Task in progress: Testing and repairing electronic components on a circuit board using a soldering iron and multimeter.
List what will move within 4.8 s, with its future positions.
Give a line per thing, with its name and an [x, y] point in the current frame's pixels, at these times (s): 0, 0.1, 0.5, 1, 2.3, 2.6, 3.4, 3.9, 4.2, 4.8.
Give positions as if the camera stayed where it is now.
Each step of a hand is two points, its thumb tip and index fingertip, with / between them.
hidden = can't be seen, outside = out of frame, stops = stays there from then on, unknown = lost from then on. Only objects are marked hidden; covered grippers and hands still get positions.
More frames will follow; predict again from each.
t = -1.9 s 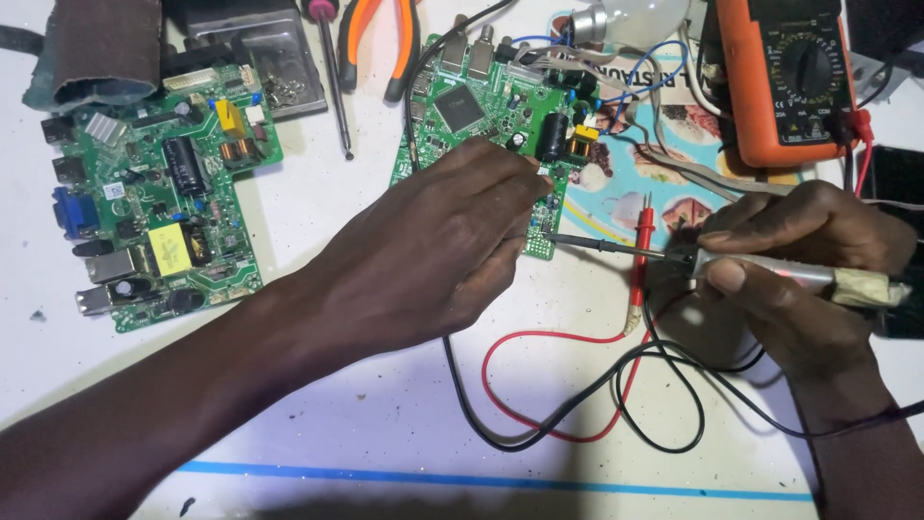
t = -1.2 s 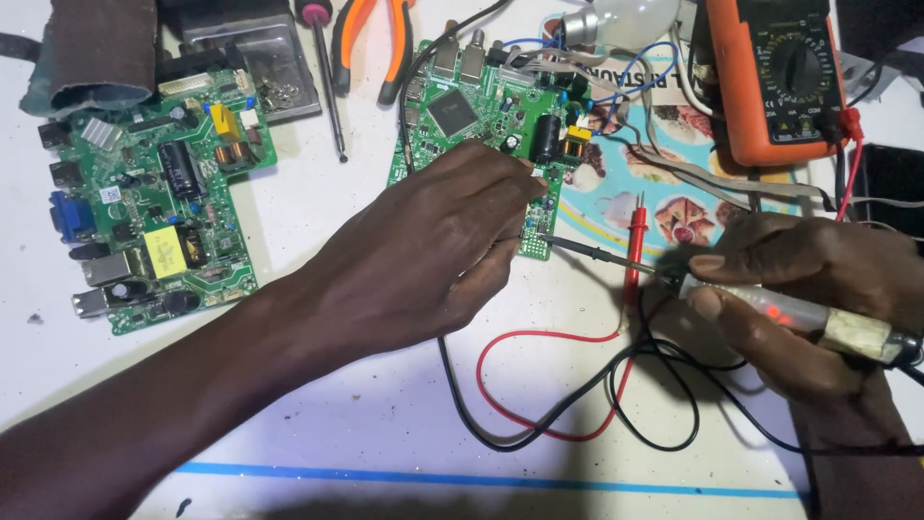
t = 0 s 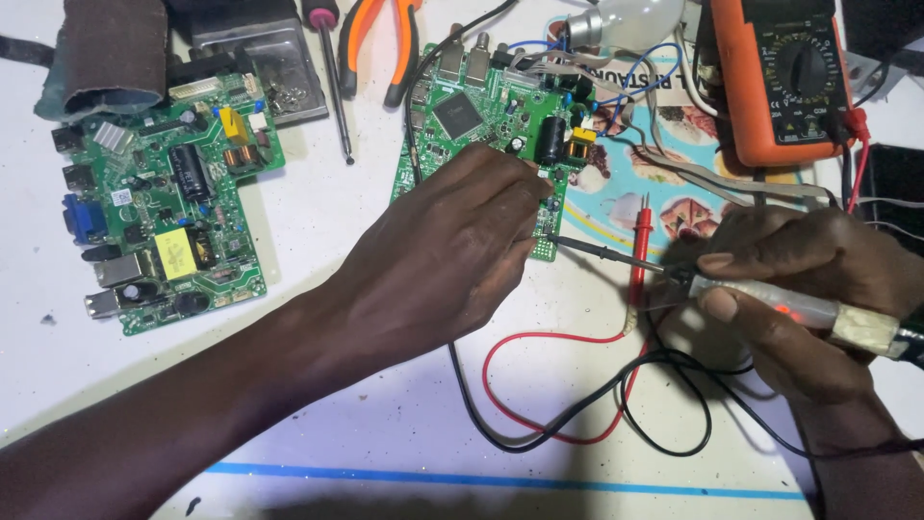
left hand: [538, 234]/[553, 201] [538, 234]/[554, 193] [535, 234]/[553, 190] [536, 234]/[553, 199] [527, 233]/[542, 208] [528, 230]/[546, 198] [526, 232]/[553, 195] [528, 231]/[534, 213] [525, 230]/[546, 197] [526, 231]/[546, 202]
right hand: [713, 286]/[710, 258] [719, 289]/[712, 257] [710, 295]/[711, 263] [718, 299]/[737, 273] [707, 305]/[713, 274] [706, 312]/[716, 279] [703, 292]/[704, 270] [725, 294]/[731, 264] [711, 290]/[704, 254] [716, 290]/[726, 266]

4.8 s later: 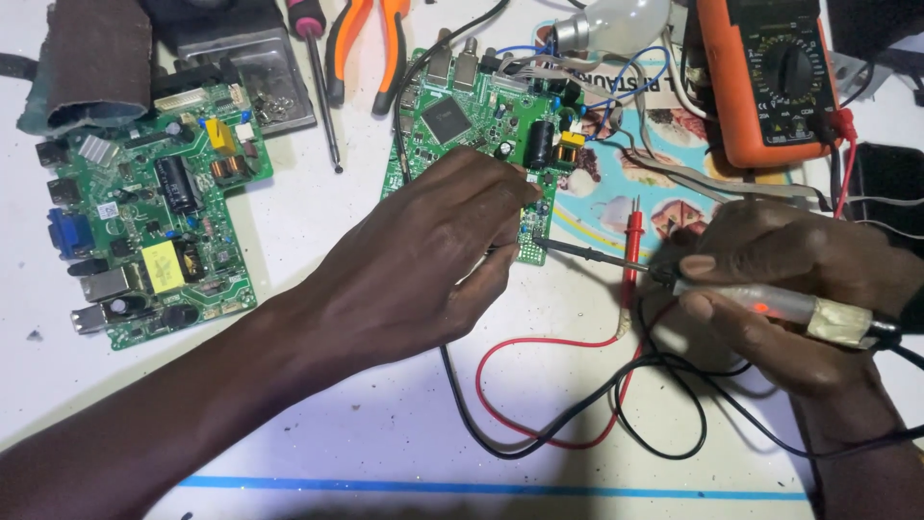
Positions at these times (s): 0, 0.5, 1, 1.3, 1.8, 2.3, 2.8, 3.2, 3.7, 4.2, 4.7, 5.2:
soldering iron with taped handle: [710, 290] [696, 285] [710, 281] [706, 285] [693, 309] [694, 314] [695, 312] stops
left hand: [517, 238]/[537, 209] [514, 231]/[517, 222] [513, 234]/[529, 208] [516, 230]/[528, 207] [514, 233]/[528, 205] [510, 233]/[522, 210] [511, 234]/[527, 205] [511, 232]/[513, 221] [508, 232]/[515, 218] [511, 230]/[517, 219] [503, 234]/[515, 221] [506, 230]/[504, 226]
right hand: [709, 293]/[719, 269] [716, 311]/[671, 260] [693, 283]/[714, 253] [687, 283]/[710, 258] [676, 303]/[675, 318] [677, 299]/[680, 269] [677, 296]/[687, 271] [687, 304]/[666, 284] [684, 314]/[697, 303] [683, 302]/[698, 271] [676, 306]/[691, 278] [683, 301]/[685, 276]

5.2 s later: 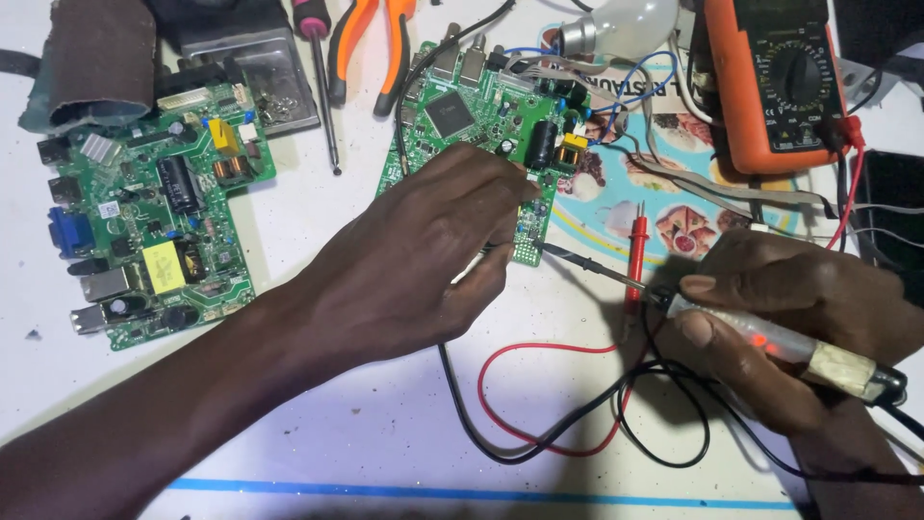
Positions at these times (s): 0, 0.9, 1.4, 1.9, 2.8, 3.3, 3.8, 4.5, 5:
soldering iron with taped handle: [710, 319] [700, 326] [700, 334] [709, 329] [708, 326] [705, 320] [712, 310] [718, 303] [719, 287]
left hand: [514, 235]/[512, 231] [511, 242]/[539, 200] [508, 239]/[540, 200] [507, 243]/[540, 200] [509, 243]/[538, 207] [509, 246]/[544, 202] [508, 246]/[539, 202] [507, 245]/[538, 204] [505, 248]/[534, 212]
right hand: [691, 308]/[694, 283] [674, 298]/[740, 350] [670, 331]/[687, 348] [693, 328]/[669, 288] [692, 327]/[667, 285] [679, 314]/[700, 336] [680, 294]/[757, 334] [702, 302]/[709, 276] [717, 301]/[697, 261]

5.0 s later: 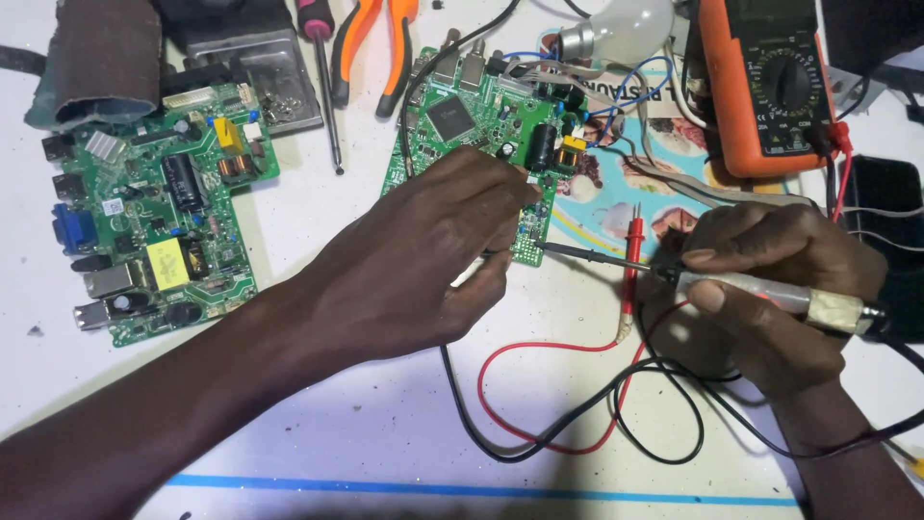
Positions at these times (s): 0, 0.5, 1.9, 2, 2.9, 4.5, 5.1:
soldering iron with taped handle: [713, 285] [721, 279] [661, 369] [657, 369] [693, 344] [733, 271] [709, 284]
green circuit board with large square chip and attached wires: [478, 160] [481, 158] [479, 161] [478, 161] [480, 163] [488, 200] [518, 190]
left hand: [506, 243]/[534, 208] [506, 242]/[534, 212] [508, 240]/[527, 212] [505, 240]/[535, 201] [503, 242]/[537, 202] [469, 222]/[457, 223] [498, 250]/[481, 249]
right hand: [711, 298]/[692, 259] [711, 286]/[707, 243] [639, 334]/[669, 383] [658, 332]/[677, 362] [661, 320]/[671, 353] [768, 248]/[734, 258] [730, 282]/[713, 262]

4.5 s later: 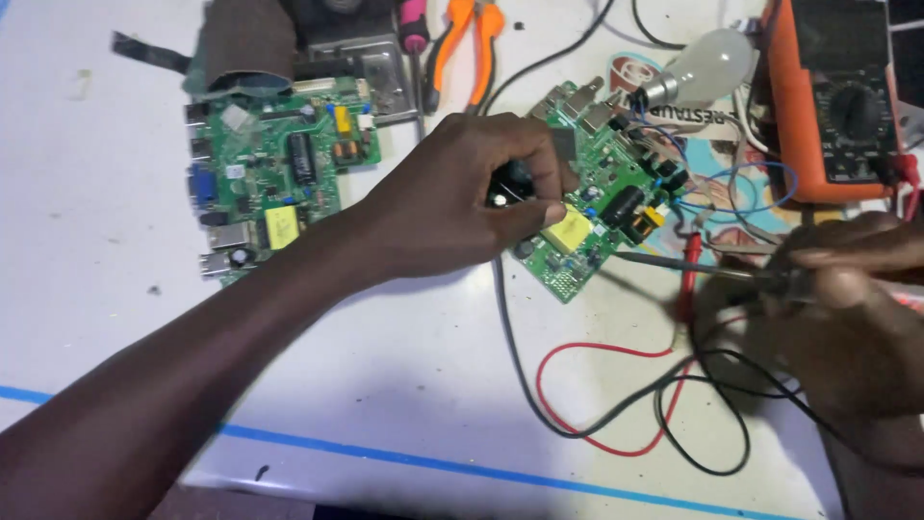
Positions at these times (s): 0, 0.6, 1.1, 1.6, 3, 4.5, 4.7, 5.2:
soldering iron with taped handle: [801, 286] [781, 290] [772, 294] [766, 316] [773, 322] [801, 312] [811, 297] [806, 290]
green circuit board with large square chip and attached wires: [580, 191] [606, 185] [602, 188] [604, 188] [604, 191] [617, 186] [609, 188] [604, 191]
left hand: [559, 210]/[550, 209] [579, 240]/[563, 238] [577, 241]/[562, 238] [579, 243]/[565, 239] [577, 242]/[565, 237] [563, 228]/[578, 206] [600, 263]/[587, 260] [601, 278]/[587, 286]
right hand: [840, 264]/[802, 275] [803, 288]/[786, 270] [790, 291]/[777, 274] [778, 315]/[785, 306] [793, 322]/[788, 303] [836, 315]/[823, 290] [848, 298]/[843, 278] [839, 286]/[836, 269]

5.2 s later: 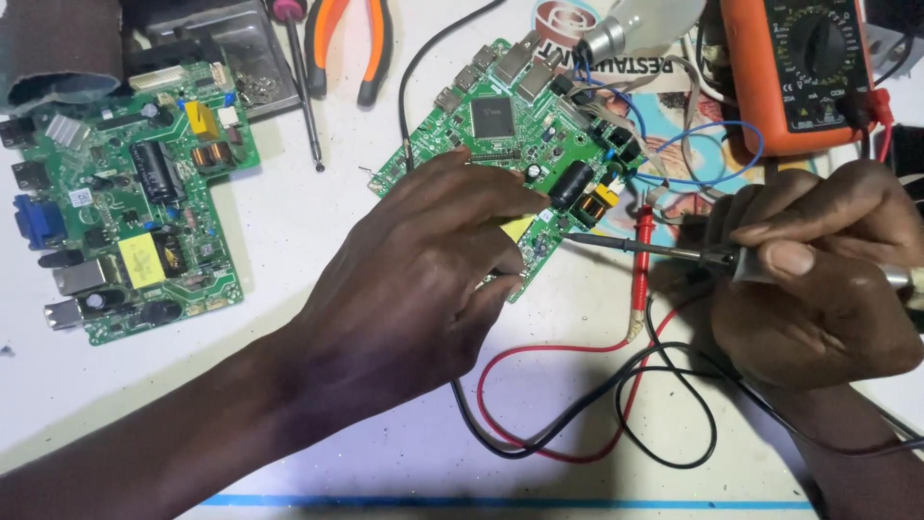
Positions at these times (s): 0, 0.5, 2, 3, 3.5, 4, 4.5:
soldering iron with taped handle: [754, 264] [752, 263] [837, 166] [574, 228] [563, 225] [590, 211] [560, 222]
green circuit board with large square chip and attached wires: [514, 173] [505, 170] [538, 179] [521, 186] stops
left hand: [525, 275]/[511, 285] [521, 266]/[506, 261] [395, 73]/[401, 55] [452, 241]/[444, 191] stops
right hand: [789, 259]/[786, 237] [790, 260]/[778, 236] [893, 147]/[850, 122] [546, 375]/[536, 266] [523, 370]/[522, 258] [546, 322]/[542, 241] [531, 378]/[516, 257]

